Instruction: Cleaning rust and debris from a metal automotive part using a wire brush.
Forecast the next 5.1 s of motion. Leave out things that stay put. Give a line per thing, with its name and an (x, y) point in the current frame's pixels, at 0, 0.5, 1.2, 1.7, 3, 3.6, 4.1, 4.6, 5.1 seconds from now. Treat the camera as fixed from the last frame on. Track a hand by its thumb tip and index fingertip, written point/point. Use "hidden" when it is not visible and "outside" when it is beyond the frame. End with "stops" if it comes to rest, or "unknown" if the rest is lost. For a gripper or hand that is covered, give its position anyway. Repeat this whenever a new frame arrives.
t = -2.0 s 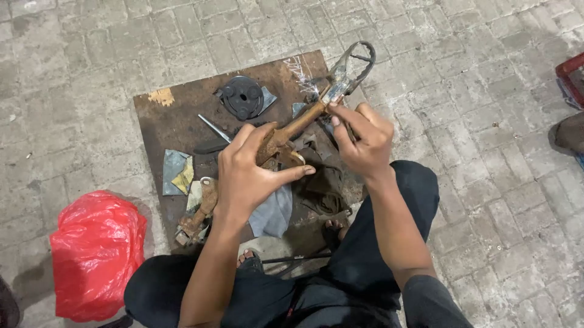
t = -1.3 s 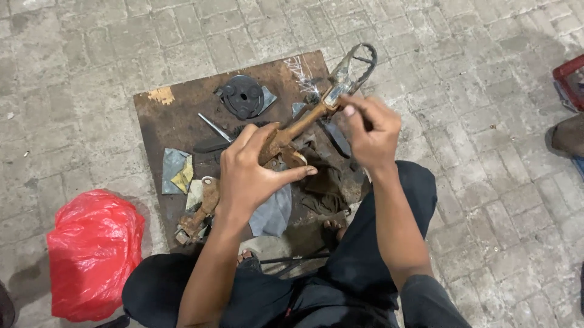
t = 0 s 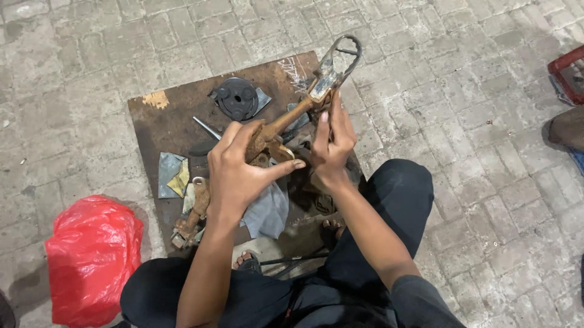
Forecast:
folded piece of brown sandpaper: (328, 109) (326, 113) (325, 117) (328, 115) (346, 109) (345, 113) (348, 111) (351, 115) (352, 105)
right hand: (327, 114)/(336, 86) (317, 125)/(338, 95) (321, 126)/(341, 97) (329, 126)/(341, 97) (333, 102)/(335, 102) (333, 101)/(334, 103) (335, 98)/(336, 102) (341, 102)/(340, 109) (335, 93)/(338, 98)

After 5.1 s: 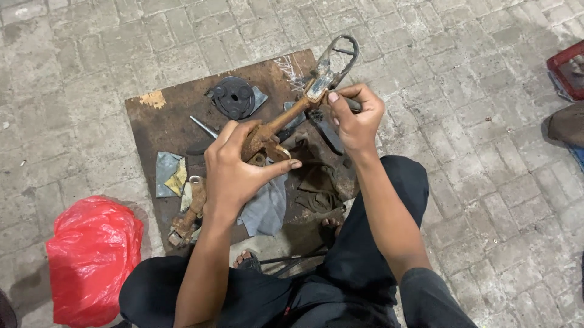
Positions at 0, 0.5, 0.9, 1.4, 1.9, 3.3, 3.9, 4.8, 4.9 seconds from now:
folded piece of brown sandpaper: (348, 104) (346, 108) (345, 106) (346, 107) (341, 111) (342, 113) stops
right hand: (331, 92)/(334, 97) (331, 98)/(334, 102) (329, 98)/(331, 101) (333, 96)/(334, 99) (328, 103)/(331, 106) (340, 109)/(334, 101) (332, 107)/(328, 103) stops

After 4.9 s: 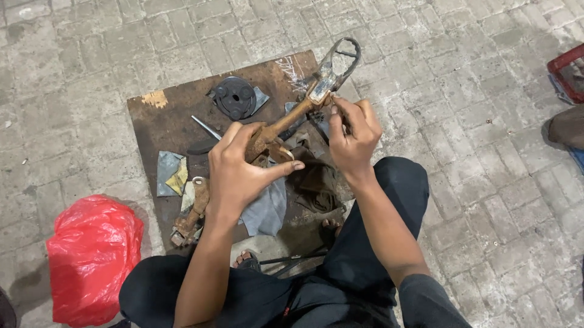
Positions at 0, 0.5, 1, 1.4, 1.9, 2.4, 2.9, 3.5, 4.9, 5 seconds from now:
folded piece of brown sandpaper: (340, 114) (339, 115) (345, 115) (337, 117) (344, 111) (335, 113) (338, 111) (336, 115) (328, 115) (328, 114)
right hand: (337, 106)/(333, 99) (336, 109)/(329, 101) (340, 106)/(333, 99) (332, 109)/(329, 102) (343, 101)/(335, 97) (341, 109)/(328, 113) (343, 108)/(332, 110) (334, 112)/(331, 104) (339, 101)/(325, 126) (337, 103)/(324, 126)

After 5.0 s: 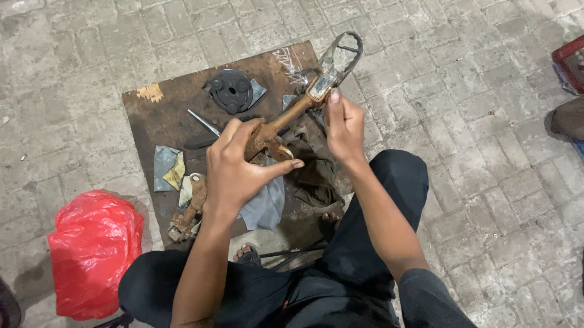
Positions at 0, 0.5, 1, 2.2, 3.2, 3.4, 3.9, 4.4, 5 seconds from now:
right hand: (337, 96)/(324, 120) (338, 90)/(328, 121) (328, 102)/(323, 128) (324, 111)/(323, 118) (324, 106)/(326, 112) (324, 114)/(322, 120) (324, 113)/(322, 119) (326, 104)/(322, 117) (327, 106)/(326, 122)

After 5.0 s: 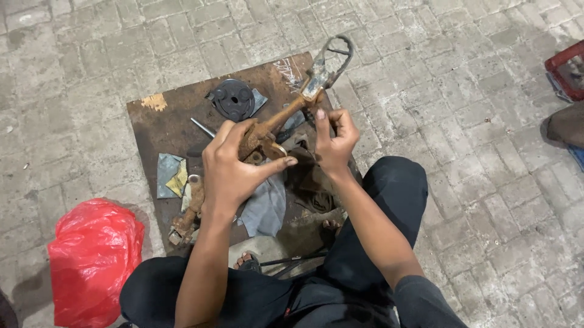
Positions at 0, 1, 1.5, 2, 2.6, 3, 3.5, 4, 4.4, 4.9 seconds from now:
rusty metal pedal assembly: (260, 130) (264, 132) (263, 132) (265, 132) (269, 134) (271, 136) (269, 137) (270, 139) (268, 136) (266, 135)
folded piece of brown sandpaper: (327, 116) (332, 121) (329, 117) (332, 118) (333, 115) (342, 111) (342, 109) (342, 111) (347, 121) (318, 139)
left hand: (291, 162)/(256, 124) (294, 164)/(259, 126) (293, 162)/(259, 126) (295, 161)/(261, 125) (299, 162)/(267, 131) stops
right hand: (324, 109)/(323, 125) (330, 110)/(331, 131) (324, 108)/(327, 128) (323, 108)/(328, 127) (325, 103)/(328, 124) (334, 99)/(336, 121) (331, 100)/(330, 121) (333, 98)/(334, 121) (337, 111)/(337, 121) (319, 135)/(316, 137)

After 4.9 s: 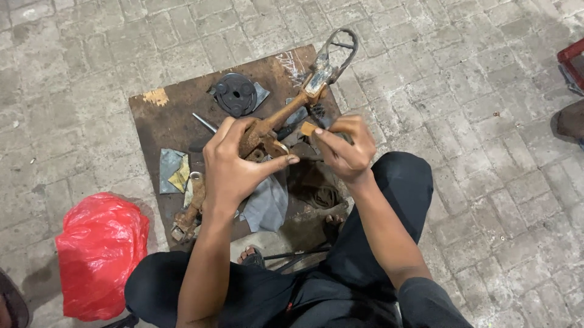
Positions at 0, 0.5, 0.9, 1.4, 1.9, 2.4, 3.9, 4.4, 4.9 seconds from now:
rusty metal pedal assembly: (263, 128) (259, 127) (259, 126) (261, 128) (260, 128) (260, 128) (260, 132) (269, 141) (273, 142)
folded piece of brown sandpaper: (313, 131) (303, 149) (302, 153) (302, 153) (302, 153) (302, 153) (302, 153) hidden hidden
thin brown abrasive strip: hidden hidden (313, 174) (317, 169) (319, 171) (319, 165) (329, 166) (303, 122) (282, 114)
left hand: (294, 157)/(261, 125) (291, 156)/(258, 123) (292, 153)/(257, 122) (293, 155)/(260, 123) (294, 157)/(258, 124) (292, 157)/(259, 125) (292, 162)/(258, 126) (297, 170)/(264, 136) (300, 172)/(268, 138)
right hand: (318, 127)/(315, 129) (301, 160)/(313, 160) (317, 177)/(323, 173) (321, 169)/(328, 166) (321, 171)/(324, 169) (319, 164)/(324, 162) (333, 156)/(335, 154) (312, 126)/(304, 113) (304, 120)/(290, 112)

